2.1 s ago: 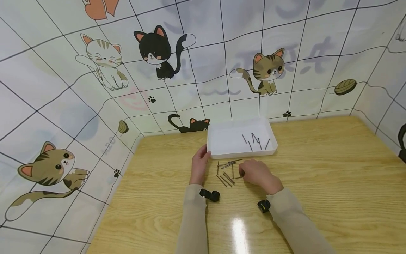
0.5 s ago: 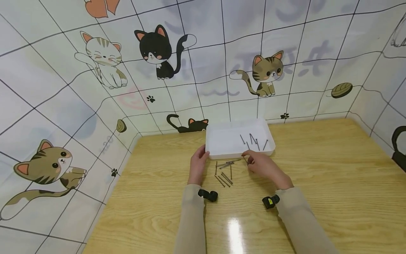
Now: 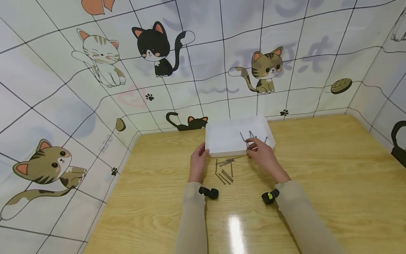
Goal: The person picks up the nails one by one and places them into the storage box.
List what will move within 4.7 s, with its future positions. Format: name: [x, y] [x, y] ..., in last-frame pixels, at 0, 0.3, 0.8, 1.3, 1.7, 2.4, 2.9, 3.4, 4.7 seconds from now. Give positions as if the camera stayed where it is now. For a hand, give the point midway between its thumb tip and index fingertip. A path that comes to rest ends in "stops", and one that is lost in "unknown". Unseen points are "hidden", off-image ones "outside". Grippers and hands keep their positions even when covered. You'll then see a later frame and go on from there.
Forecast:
dark metal nail: [247, 145] [250, 137] [247, 134] [244, 140] stops
right hand: [249, 146] [253, 137] [250, 133] [246, 139] [245, 143] [246, 146] [247, 145] [247, 145] [239, 148]

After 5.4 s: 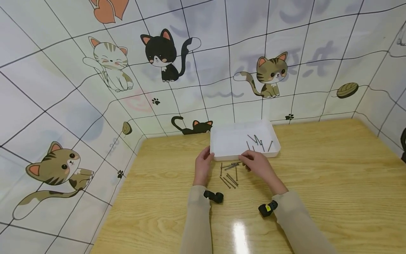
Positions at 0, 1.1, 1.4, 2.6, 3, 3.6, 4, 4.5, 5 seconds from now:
dark metal nail: [236, 174] [236, 174] [236, 174] [236, 174] [236, 174] [238, 174] [242, 174] [244, 175] [245, 176]
right hand: [241, 159] [241, 160] [241, 161] [243, 168] [242, 170] [240, 176] [243, 172] [248, 175] [249, 178]

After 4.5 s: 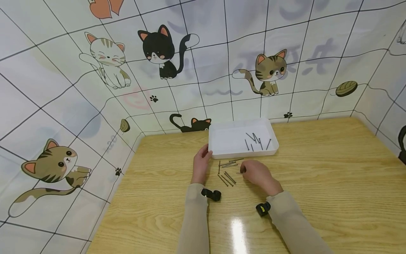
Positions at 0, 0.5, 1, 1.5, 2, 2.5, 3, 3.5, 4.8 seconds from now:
dark metal nail: [242, 173] [243, 174] [245, 171] [244, 172] [245, 172] [245, 170] [246, 167] [244, 160] [240, 133]
right hand: [246, 173] [247, 176] [248, 171] [249, 174] [250, 176] [250, 173] [249, 168] [246, 160] [243, 136]

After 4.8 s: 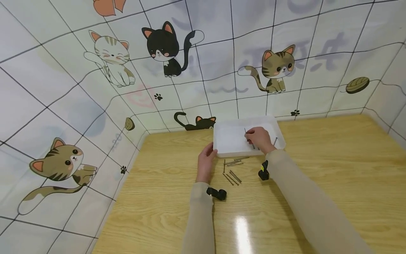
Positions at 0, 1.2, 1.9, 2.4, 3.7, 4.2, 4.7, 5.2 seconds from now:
right hand: [248, 134] [252, 137] [253, 134] [251, 130] [246, 149] [244, 153] [240, 163] [238, 171]

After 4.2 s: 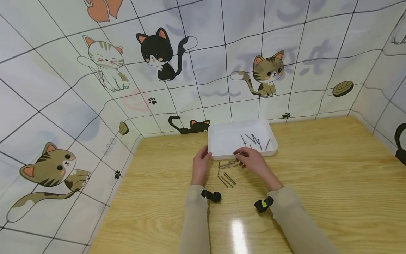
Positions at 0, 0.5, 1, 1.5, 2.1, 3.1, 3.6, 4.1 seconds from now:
dark metal nail: [230, 179] [230, 179] [230, 179] [230, 179] [230, 177] [231, 175] [234, 172] [238, 170]
right hand: [238, 155] [234, 164] [232, 173] [232, 177] [235, 178] [235, 175] [236, 174] [239, 171]

